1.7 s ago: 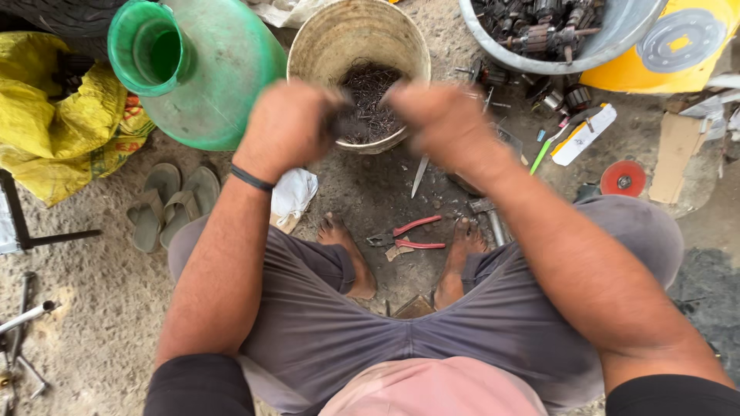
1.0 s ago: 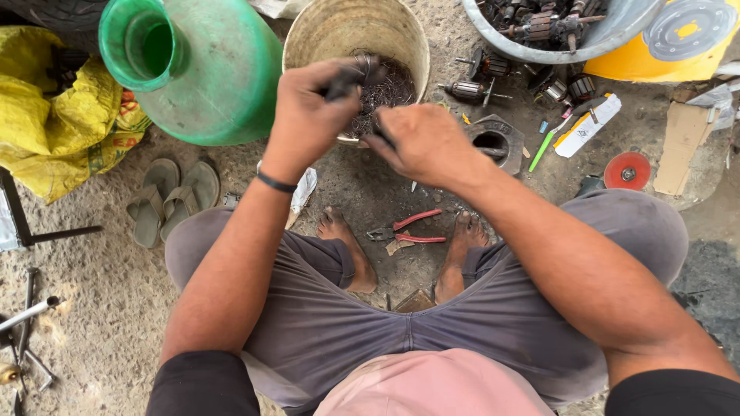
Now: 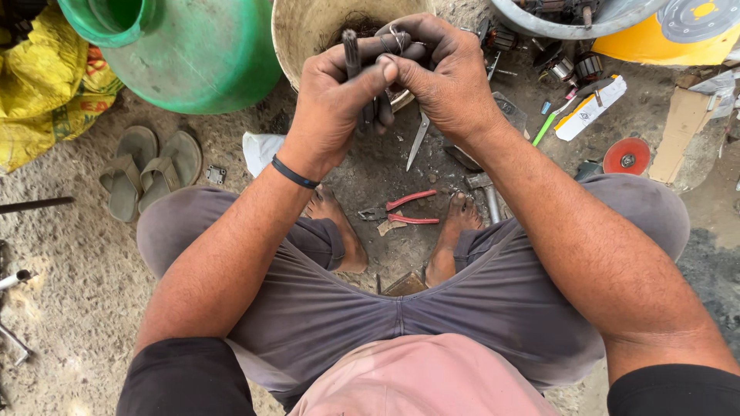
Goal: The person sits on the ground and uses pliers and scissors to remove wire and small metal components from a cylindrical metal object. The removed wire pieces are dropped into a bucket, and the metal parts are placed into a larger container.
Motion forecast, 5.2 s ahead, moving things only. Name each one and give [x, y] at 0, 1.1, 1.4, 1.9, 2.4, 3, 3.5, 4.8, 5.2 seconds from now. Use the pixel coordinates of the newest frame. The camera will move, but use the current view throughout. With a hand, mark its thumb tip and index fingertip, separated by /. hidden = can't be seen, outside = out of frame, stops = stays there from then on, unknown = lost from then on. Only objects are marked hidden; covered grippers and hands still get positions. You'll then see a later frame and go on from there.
dark metal motor armature: [362, 92] [366, 75] [374, 85] [387, 93] [365, 67] [375, 68] [371, 72] [367, 87] [401, 57]
left hand: [389, 68]/[399, 44] [362, 93]/[386, 21] [365, 107]/[389, 28] [387, 96]/[404, 57] [370, 43]/[377, 22] [347, 37]/[380, 8] [349, 47]/[384, 14] [368, 80]/[381, 56] [412, 82]/[389, 58]
right hand: [389, 63]/[388, 40] [408, 59]/outside [407, 40]/[413, 26] [413, 33]/[417, 35] [421, 58]/[426, 59] [490, 15]/[481, 35] [472, 48]/[478, 51] [471, 92]/[464, 84] [440, 128]/[428, 117]

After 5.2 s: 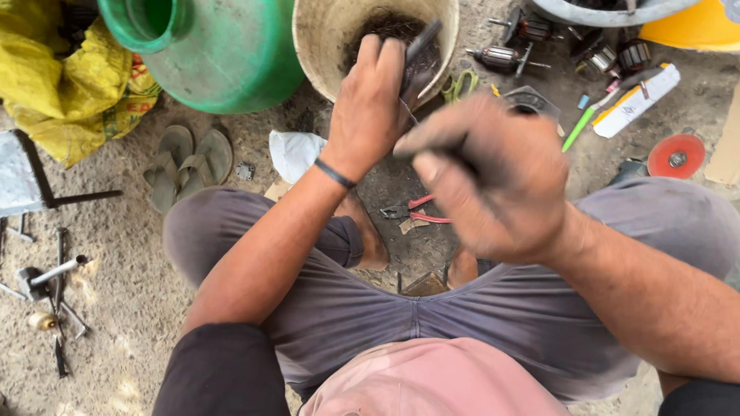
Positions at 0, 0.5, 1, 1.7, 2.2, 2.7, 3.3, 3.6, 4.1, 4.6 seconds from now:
dark metal motor armature: [414, 60] [383, 60] [337, 52] [380, 75] [390, 91] [410, 97] [393, 66] [387, 68] [403, 95] [394, 67]
left hand: [426, 84]/[401, 62] [372, 49]/[384, 37] [319, 30]/[335, 23] [387, 69]/[389, 46] [378, 73]/[402, 52] [442, 117]/[415, 80] [388, 66]/[394, 50] [360, 58]/[392, 41] [386, 80]/[411, 67] [386, 61]/[396, 48]
right hand: [436, 136]/[424, 126] [474, 107]/[469, 99] [494, 58]/[488, 65] [418, 89]/[420, 83] [423, 102]/[431, 94] [420, 76]/[425, 79] [421, 90]/[424, 86] [464, 46]/[471, 56] [440, 83]/[462, 72] [472, 43]/[471, 53]

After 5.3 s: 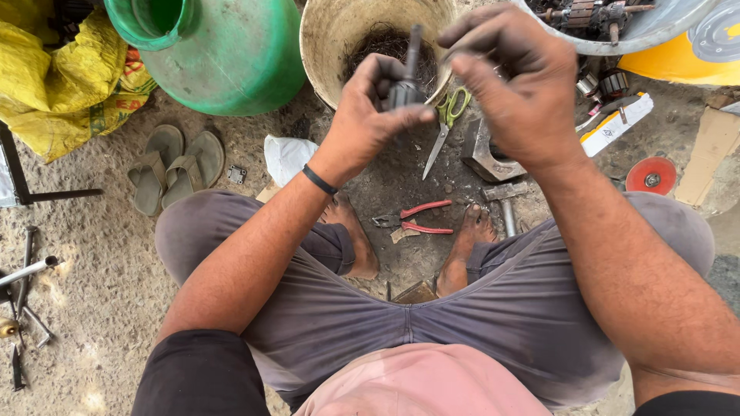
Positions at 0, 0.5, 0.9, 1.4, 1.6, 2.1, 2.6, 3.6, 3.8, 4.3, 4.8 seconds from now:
dark metal motor armature: [405, 95] [350, 64] [361, 71] [372, 84] [384, 62] outside outside [407, 48] [413, 63] [416, 72] [438, 63]
green-handled scissors: [445, 127] [445, 127] [445, 127] [445, 127] [445, 127] [420, 130] [406, 132] [692, 169] [684, 160] hidden outside
left hand: [425, 111]/[405, 76] [344, 47]/[352, 35] [361, 101]/[368, 30] [360, 82]/[370, 73] unknown
right hand: [457, 50]/[462, 53] [575, 35]/[567, 63] [406, 69]/[409, 50] [457, 95]/[471, 75] [442, 151]/[450, 130] [418, 146]/[441, 138] [412, 155]/[424, 157] [533, 98]/[543, 80] [515, 103]/[526, 92] [497, 113]/[501, 104] [544, 88]/[541, 68]

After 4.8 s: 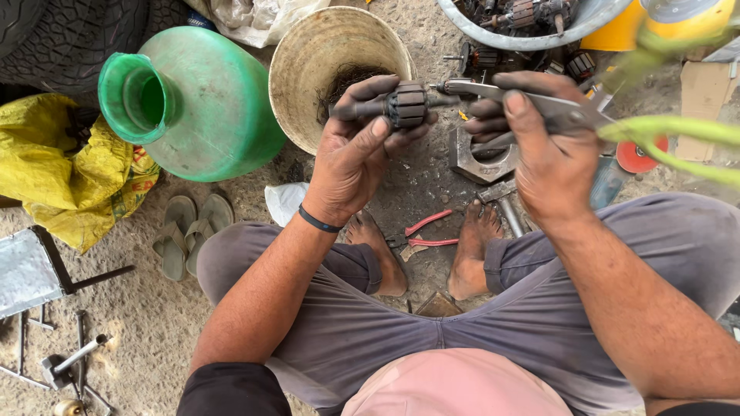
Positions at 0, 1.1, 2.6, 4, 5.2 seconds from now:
dark metal motor armature: [406, 105] [435, 155] [388, 130] [377, 143] [389, 139]
green-handled scissors: [590, 118] [544, 136] [376, 163] [472, 107] [315, 129]
left hand: [386, 126]/[391, 83] [417, 166]/[437, 122] [409, 146]/[405, 103] [346, 115]/[400, 101] [420, 159]/[398, 116]
right hand: [508, 106]/[502, 87] [469, 118]/[468, 103] [450, 156]/[457, 150] [472, 125]/[467, 122] [473, 135]/[473, 132]

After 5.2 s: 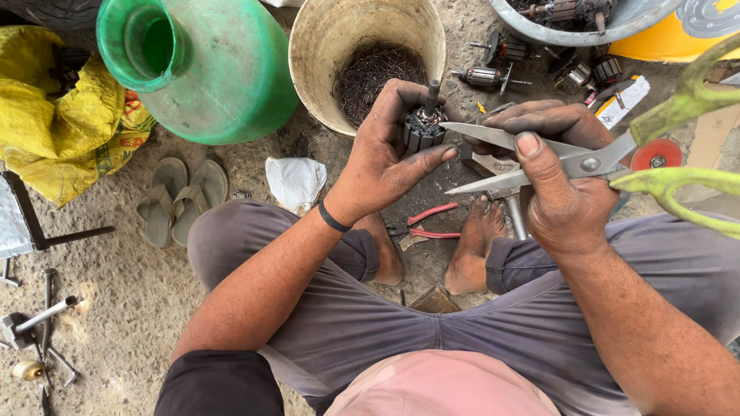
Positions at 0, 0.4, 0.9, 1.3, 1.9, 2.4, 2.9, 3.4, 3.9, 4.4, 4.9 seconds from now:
dark metal motor armature: [423, 129] [417, 125] [422, 130] [418, 129] [425, 128] [420, 126] [414, 114] [395, 96] [377, 79] [344, 56] [379, 70]
green-handled scissors: hidden hidden [542, 161] [505, 162] [502, 154] [502, 144] [508, 137] [444, 149] [435, 157] stops
red-handled pliers: [420, 224] [420, 224] [420, 224] [420, 224] [420, 224] [420, 224] [420, 224] [420, 224] [418, 232] [430, 206] [452, 120]
left hand: [452, 155]/[438, 106] [446, 135]/[439, 93] [451, 141]/[444, 103] [448, 138]/[442, 99] [454, 142]/[444, 96] [454, 135]/[435, 82] [462, 138]/[423, 87] unknown
right hand: [522, 140]/[520, 136] [497, 146]/[509, 130] [498, 138]/[505, 129] [498, 138]/[505, 127] [498, 133]/[509, 131] [495, 119]/[501, 115] [533, 107]/[536, 98] [450, 168]/[464, 151] [421, 236]/[425, 216] [453, 215]/[460, 209] [438, 157]/[449, 150]

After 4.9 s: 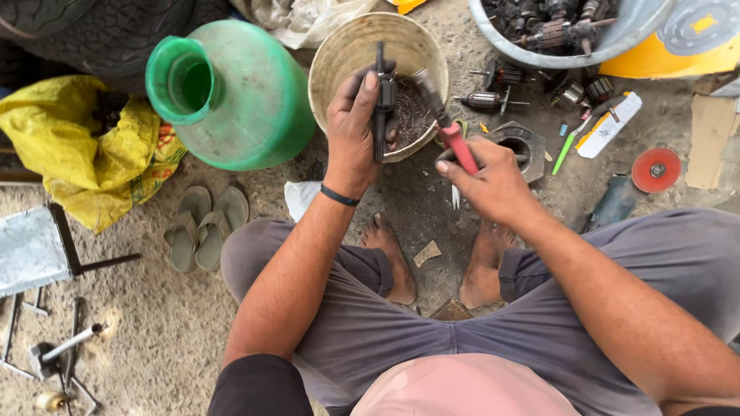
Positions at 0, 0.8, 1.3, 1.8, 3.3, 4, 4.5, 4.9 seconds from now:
dark metal motor armature: [383, 95] [354, 84] [356, 92] [399, 108] [383, 101] [285, 71] [322, 76] [309, 75]
red-handled pliers: [449, 129] [423, 148] [443, 140] [506, 104] [598, 77] [587, 101] [641, 84] [637, 92]
left hand: [369, 79]/[388, 67] [336, 70]/[351, 69] [342, 66]/[356, 54] [415, 119]/[401, 89] [392, 121]/[378, 92] [256, 69]/[284, 69] [284, 63]/[323, 71] [268, 68]/[307, 71]
right hand: [441, 169]/[451, 162] [422, 188]/[447, 197] [444, 179]/[468, 185] [484, 143]/[505, 148] [576, 104]/[592, 96] [583, 119]/[604, 82] [634, 79]/[634, 77] [627, 83]/[630, 76]

